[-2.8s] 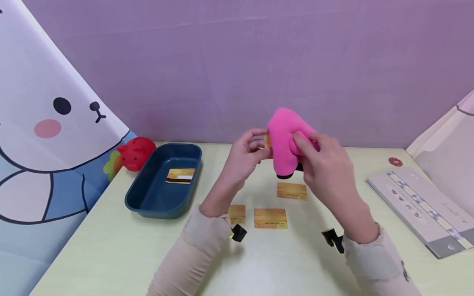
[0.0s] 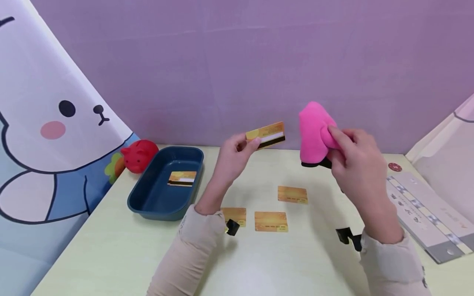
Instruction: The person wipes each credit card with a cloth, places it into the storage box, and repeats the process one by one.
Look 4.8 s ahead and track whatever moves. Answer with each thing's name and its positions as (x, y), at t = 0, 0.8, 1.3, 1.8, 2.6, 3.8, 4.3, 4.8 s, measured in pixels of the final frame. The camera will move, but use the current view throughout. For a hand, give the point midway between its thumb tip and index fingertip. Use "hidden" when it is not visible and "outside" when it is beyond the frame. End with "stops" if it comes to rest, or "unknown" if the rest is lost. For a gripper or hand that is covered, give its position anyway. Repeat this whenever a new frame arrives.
pink cleaning cloth: (316, 133) (319, 130) (276, 149) (284, 147) (313, 135) (285, 148) (301, 143) (313, 140)
gold credit card: (266, 136) (269, 138) hidden hidden (270, 146) hidden (280, 151) (281, 146)
left hand: (257, 144) (257, 134) (272, 157) (272, 151) (259, 141) (273, 151) (270, 145) (263, 139)
right hand: (331, 136) (335, 134) (284, 155) (294, 153) (326, 139) (295, 153) (312, 147) (325, 143)

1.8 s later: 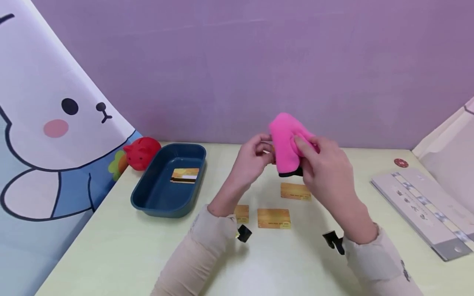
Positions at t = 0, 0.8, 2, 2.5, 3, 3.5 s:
pink cleaning cloth: (287, 143) (317, 131) (288, 145) (305, 139) (317, 136) (317, 136)
gold credit card: hidden (273, 142) hidden (283, 147) (283, 142) (219, 127)
left hand: (274, 148) (261, 137) (276, 148) (272, 141) (266, 135) (204, 117)
right hand: (297, 149) (330, 135) (298, 149) (316, 143) (329, 138) (333, 137)

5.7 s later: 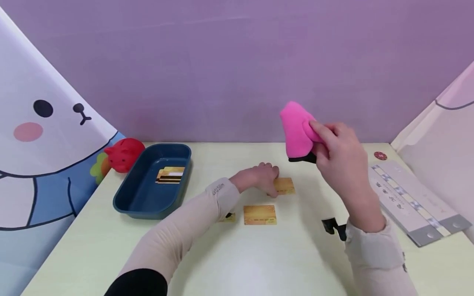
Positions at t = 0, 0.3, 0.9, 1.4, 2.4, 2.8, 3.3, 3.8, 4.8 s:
pink cleaning cloth: (299, 131) (300, 130) (315, 123) (311, 123) (267, 141) (295, 129) (278, 130) (262, 143) (277, 137)
gold credit card: (282, 186) (282, 188) (267, 155) (266, 147) (263, 139) (261, 135) (260, 142) (260, 143) (262, 146)
left hand: (274, 186) (276, 186) (262, 148) (255, 140) (256, 141) (248, 131) (252, 136) (261, 148) (260, 140)
right hand: (314, 132) (316, 131) (332, 124) (328, 125) (276, 147) (306, 133) (292, 132) (269, 152) (287, 142)

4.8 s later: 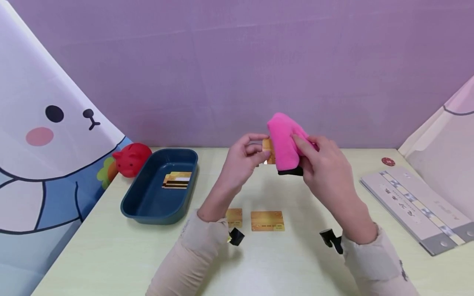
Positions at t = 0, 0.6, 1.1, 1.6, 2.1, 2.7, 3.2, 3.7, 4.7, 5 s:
pink cleaning cloth: (286, 142) (301, 137) (310, 135) (317, 129) (315, 129) (309, 127) (269, 148) (278, 146) (315, 128) (282, 140)
gold credit card: (270, 151) (274, 146) (272, 140) (266, 137) (266, 145) (270, 141) hidden hidden (272, 143) (263, 151)
left hand: (268, 146) (262, 139) (258, 137) (256, 141) (257, 142) (258, 137) (266, 148) (263, 146) (256, 138) (262, 145)
right hand: (296, 148) (313, 141) (324, 137) (332, 132) (329, 132) (322, 132) (275, 156) (285, 151) (328, 132) (299, 142)

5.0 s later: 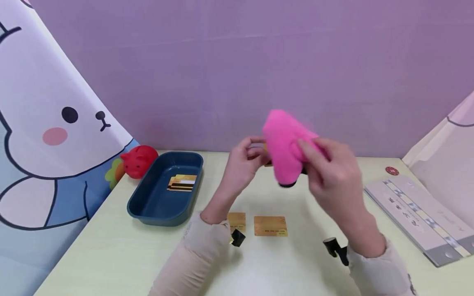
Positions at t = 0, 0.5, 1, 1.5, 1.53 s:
pink cleaning cloth: (287, 146) (276, 152) (296, 145) (314, 141) (313, 141)
gold credit card: (267, 156) (272, 155) (278, 153) (249, 132) (243, 130)
left hand: (266, 150) (269, 155) (270, 147) (232, 128) (232, 128)
right hand: (302, 148) (285, 158) (309, 147) (329, 143) (329, 143)

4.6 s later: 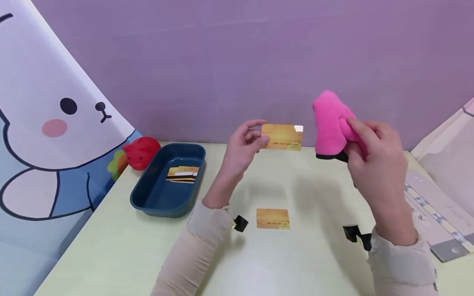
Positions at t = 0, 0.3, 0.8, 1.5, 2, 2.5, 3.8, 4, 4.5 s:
pink cleaning cloth: (331, 124) (304, 127) (282, 144) (312, 136) (284, 138) (279, 144) (302, 140) (310, 138) hidden
gold credit card: (282, 137) (281, 143) (279, 141) (277, 138) hidden hidden (278, 147) (278, 144) hidden
left hand: (266, 130) (274, 137) (275, 141) (262, 130) (273, 141) (277, 143) (268, 140) (262, 136) unknown
right hand: (348, 129) (318, 133) (289, 153) (325, 137) (300, 143) (286, 154) (314, 144) (324, 141) unknown

